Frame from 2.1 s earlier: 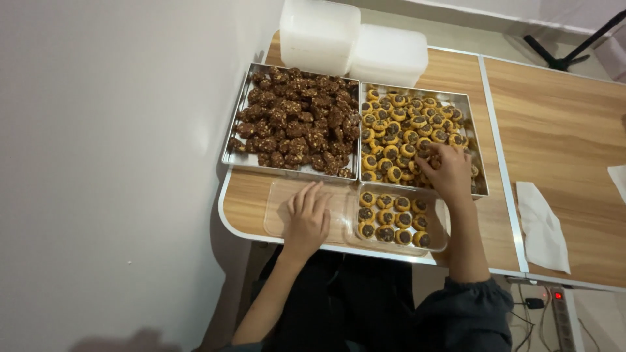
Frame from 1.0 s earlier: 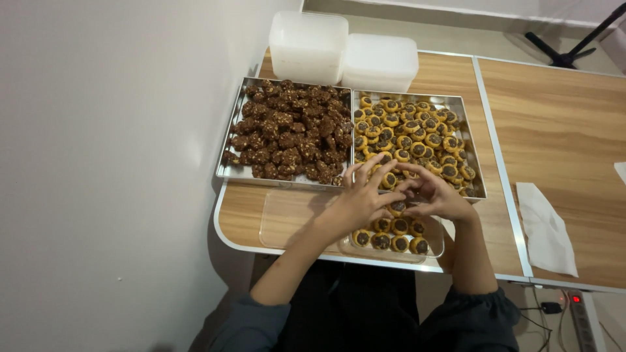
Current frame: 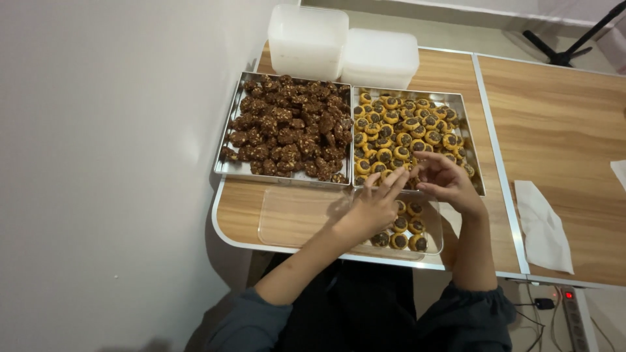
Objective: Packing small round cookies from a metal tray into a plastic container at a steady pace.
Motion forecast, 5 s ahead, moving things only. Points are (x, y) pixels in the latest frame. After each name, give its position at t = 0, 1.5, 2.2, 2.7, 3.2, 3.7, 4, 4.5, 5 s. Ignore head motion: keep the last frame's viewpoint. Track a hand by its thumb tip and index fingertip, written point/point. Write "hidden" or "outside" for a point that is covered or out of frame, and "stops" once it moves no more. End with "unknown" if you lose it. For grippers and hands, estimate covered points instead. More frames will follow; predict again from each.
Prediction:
round yellow cookie with chocolate center: hidden (379, 203) (364, 204) (364, 201) hidden hidden hidden hidden hidden
left hand: (391, 210)/(387, 209) (378, 213)/(377, 193) (368, 216)/(364, 199) (366, 210)/(362, 193) (373, 203)/(362, 191) (380, 203)/(368, 199) stops
right hand: (415, 190)/(414, 153) (403, 198)/(398, 166) (400, 201)/(383, 186) (397, 207)/(377, 191) (442, 157)/(440, 142) (419, 157)/(429, 133) (418, 157)/(427, 130) (416, 154)/(425, 129) (413, 154)/(423, 131)

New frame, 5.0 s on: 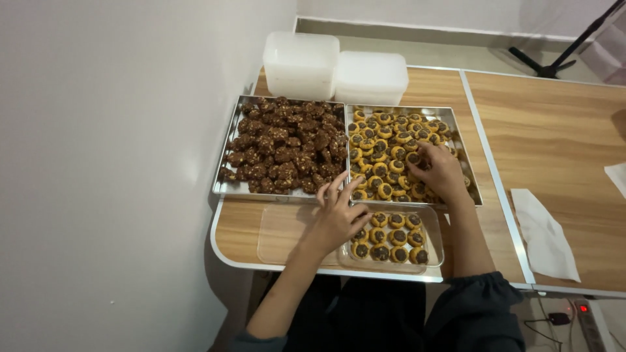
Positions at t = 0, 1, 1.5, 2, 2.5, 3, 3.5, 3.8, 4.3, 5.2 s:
round yellow cookie with chocolate center: (424, 162) (390, 210) (380, 214) (378, 214) (377, 214) (376, 214) (379, 214) (379, 215) (378, 214) hidden
round yellow cookie with chocolate center: hidden hidden hidden hidden (443, 177) (443, 177) (443, 177) (443, 177) (443, 176) (401, 203)
left hand: (374, 216)/(364, 212) (391, 226)/(389, 203) (378, 229)/(378, 206) (380, 230)/(380, 211) (376, 228)/(377, 211) (376, 228)/(376, 210) (378, 227)/(377, 209) (379, 229)/(377, 208) (380, 206)/(372, 198) (394, 215)/(398, 197)
right hand: (408, 168)/(416, 145) (397, 221)/(382, 167) (414, 186)/(413, 145) (415, 188)/(413, 163) (407, 222)/(403, 218) (402, 226)/(399, 219) (434, 166)/(433, 152) (439, 156)/(446, 145) (424, 182)/(435, 157) (403, 216)/(389, 168)

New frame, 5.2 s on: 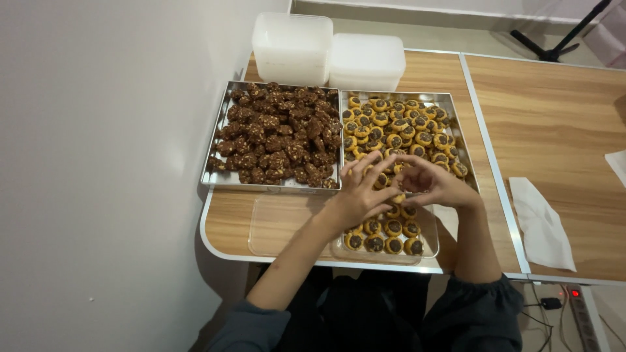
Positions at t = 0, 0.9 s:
left hand: (391, 207)/(395, 190) (396, 189)/(400, 194)

